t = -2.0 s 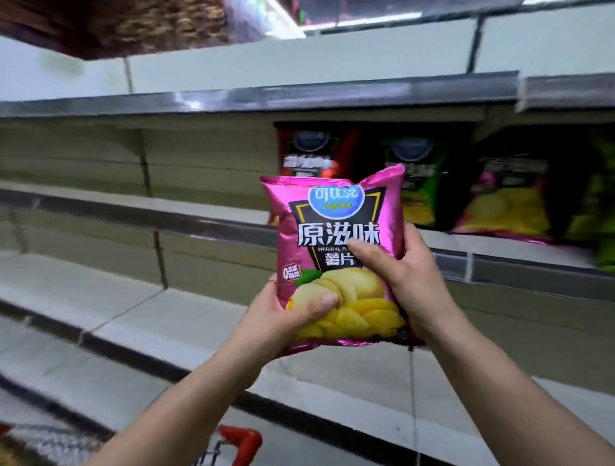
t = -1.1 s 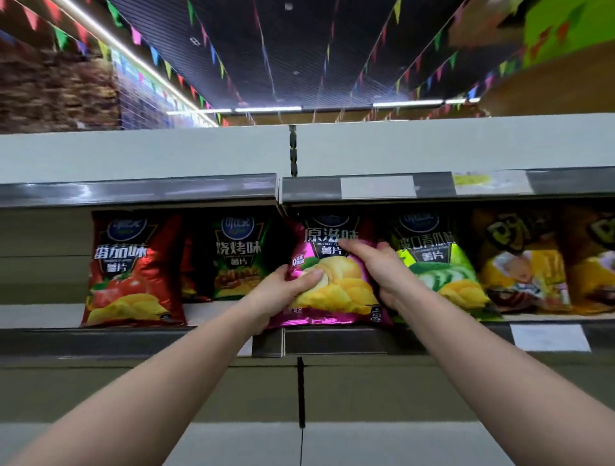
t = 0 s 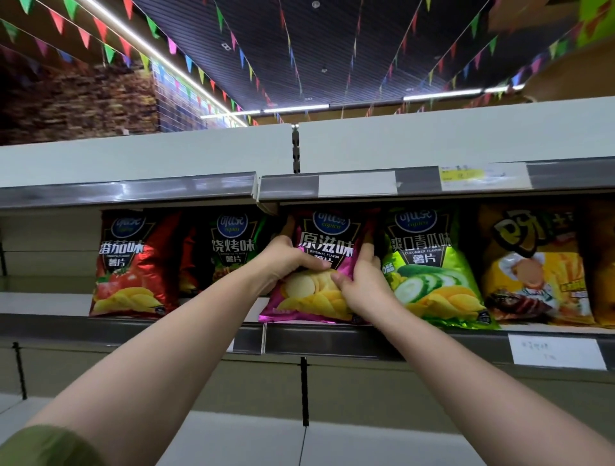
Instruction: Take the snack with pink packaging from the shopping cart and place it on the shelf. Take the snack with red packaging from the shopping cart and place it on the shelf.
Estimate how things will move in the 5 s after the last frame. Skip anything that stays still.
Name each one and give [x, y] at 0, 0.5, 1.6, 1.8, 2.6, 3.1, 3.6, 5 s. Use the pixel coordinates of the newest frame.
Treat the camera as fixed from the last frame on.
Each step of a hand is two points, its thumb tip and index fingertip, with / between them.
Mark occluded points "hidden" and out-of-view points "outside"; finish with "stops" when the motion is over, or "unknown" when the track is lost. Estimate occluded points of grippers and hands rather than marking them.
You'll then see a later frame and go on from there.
pink Copico chip bag: [319, 267] [324, 265] [328, 265] [328, 267] [236, 314] hidden hidden hidden
left hand: [330, 267]/[306, 256] [344, 261]/[296, 253] [354, 272]/[331, 240] [357, 277]/[335, 235] [1, 382]/outside outside outside outside
right hand: [334, 270]/[359, 240] [331, 263]/[345, 245] [391, 263]/[404, 233] [392, 261]/[407, 243] outside/[14, 302] outside outside outside

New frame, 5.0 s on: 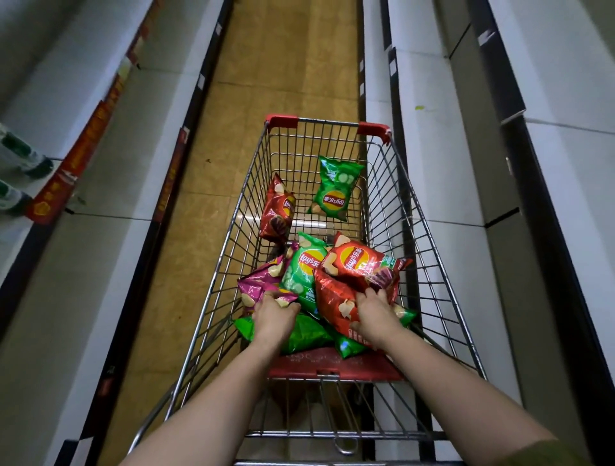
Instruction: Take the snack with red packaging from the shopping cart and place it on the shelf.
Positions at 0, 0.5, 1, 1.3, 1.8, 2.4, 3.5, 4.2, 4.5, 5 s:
red Lay's chip bag: [339, 306] [370, 296] [378, 265] [382, 259] [363, 237] [312, 259] [320, 274] [342, 198] hidden hidden
red Lay's chip bag: [363, 264] [363, 264] [363, 264] [363, 264] [363, 264] [363, 264] [356, 271] [489, 211] hidden hidden
left hand: [299, 303]/[277, 294] [314, 279]/[284, 268] [286, 208]/[303, 235] [323, 244]/[359, 277] [353, 290]/[346, 249] [314, 264]/[308, 261] [323, 274]/[307, 269] [359, 207]/[350, 182] outside unknown
right hand: [349, 320]/[356, 293] [382, 312]/[384, 278] [422, 256]/[409, 226] [428, 233]/[415, 208] [381, 255]/[363, 233] [337, 235]/[326, 245] [346, 263]/[360, 255] [533, 195]/[560, 175] unknown

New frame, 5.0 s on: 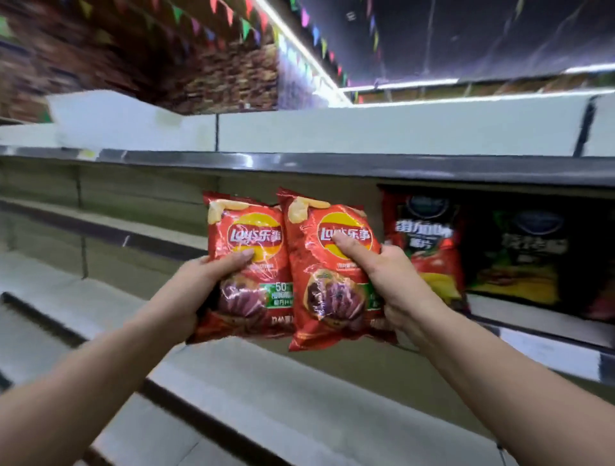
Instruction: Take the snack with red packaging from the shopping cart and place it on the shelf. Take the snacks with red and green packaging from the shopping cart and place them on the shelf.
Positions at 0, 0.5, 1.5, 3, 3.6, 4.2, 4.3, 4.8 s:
red Lay's chip bag: [248, 269] [274, 240] hidden hidden hidden hidden hidden hidden
red Lay's chip bag: [333, 271] [337, 254] [345, 236] [350, 227] [363, 235] hidden hidden hidden
left hand: [260, 258]/[259, 266] [297, 233]/[287, 243] [338, 206]/[341, 215] [338, 226]/[328, 226] [254, 288]/[214, 269] outside outside outside
right hand: [328, 241]/[332, 255] [335, 225]/[335, 234] [348, 213]/[359, 238] [344, 229]/[354, 233] [281, 270]/[293, 243] outside outside outside

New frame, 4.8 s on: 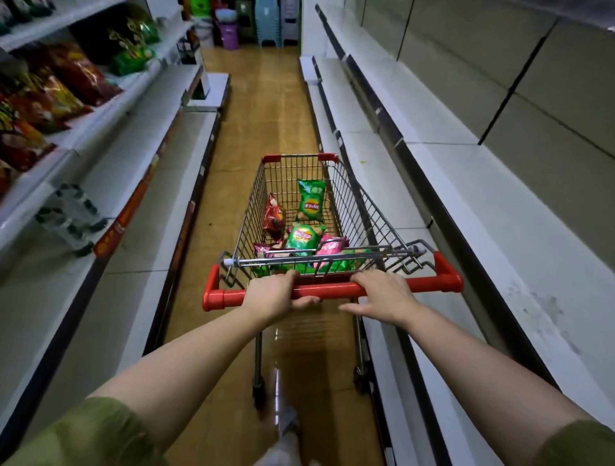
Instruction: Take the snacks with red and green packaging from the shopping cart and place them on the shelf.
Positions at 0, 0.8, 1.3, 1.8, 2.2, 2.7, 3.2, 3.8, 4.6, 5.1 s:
red Lay's chip bag: [274, 218] [274, 218] [274, 218] [274, 218] [274, 218] [274, 218] [274, 218] [274, 218] [274, 218] [271, 131]
shopping cart with red handle: [312, 231] [308, 178] [305, 151] [298, 135] [297, 133] [295, 142] stops
left hand: [320, 296]/[297, 272] [308, 209]/[289, 210] [303, 164]/[287, 165] [300, 120]/[291, 125] [297, 120]/[287, 121] [303, 89]/[294, 94] [298, 78]/[290, 81] [283, 85]/[277, 92] [280, 114]/[279, 122] [273, 133]/[274, 136]
right hand: [338, 299]/[348, 279] [329, 213]/[336, 207] [319, 167]/[326, 163] [314, 135]/[317, 132] [313, 125]/[315, 123] [308, 99]/[310, 93] [309, 80]/[308, 77] [300, 97]/[300, 99] [288, 130]/[290, 132] [266, 138]/[270, 132]

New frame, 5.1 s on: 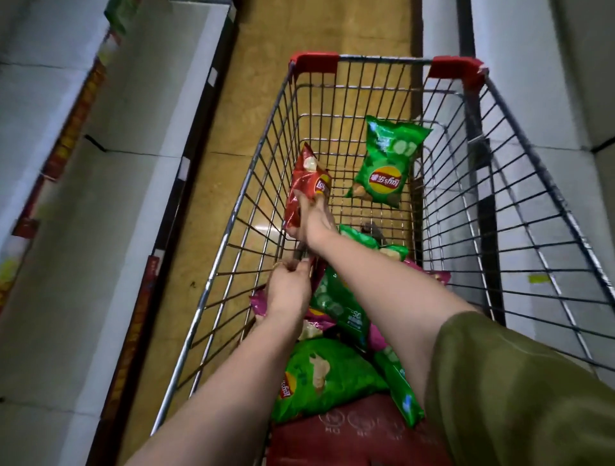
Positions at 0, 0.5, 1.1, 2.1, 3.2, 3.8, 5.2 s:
red Lay's chip bag: [307, 190] [311, 189] [344, 233] [371, 289] [401, 322] [382, 346] hidden
green Lay's chip bag: [401, 387] [401, 387] [401, 387] [401, 387] [441, 377] [443, 361] hidden
left hand: [303, 258]/[306, 261] [300, 257]/[300, 261] [366, 216]/[371, 243] [406, 330]/[376, 294] [445, 355]/[397, 310] [415, 368]/[380, 334] unknown
right hand: [288, 222]/[303, 190] [303, 209]/[312, 195] [353, 294]/[339, 253] [371, 300]/[380, 265] [428, 350]/[444, 353] [406, 342]/[439, 355] unknown

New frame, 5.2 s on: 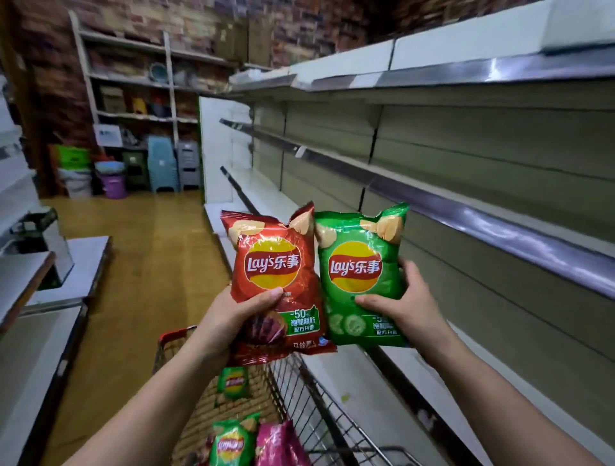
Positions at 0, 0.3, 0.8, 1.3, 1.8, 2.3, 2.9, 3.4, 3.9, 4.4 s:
red Lay's chip bag: [276, 285] [412, 251] hidden hidden hidden hidden hidden hidden hidden hidden
green Lay's chip bag: [362, 277] [554, 258] hidden hidden hidden hidden hidden hidden hidden hidden
left hand: [284, 304]/[280, 279] [425, 279]/[386, 241] unknown
right hand: [355, 303]/[378, 260] [545, 301]/[568, 239] unknown

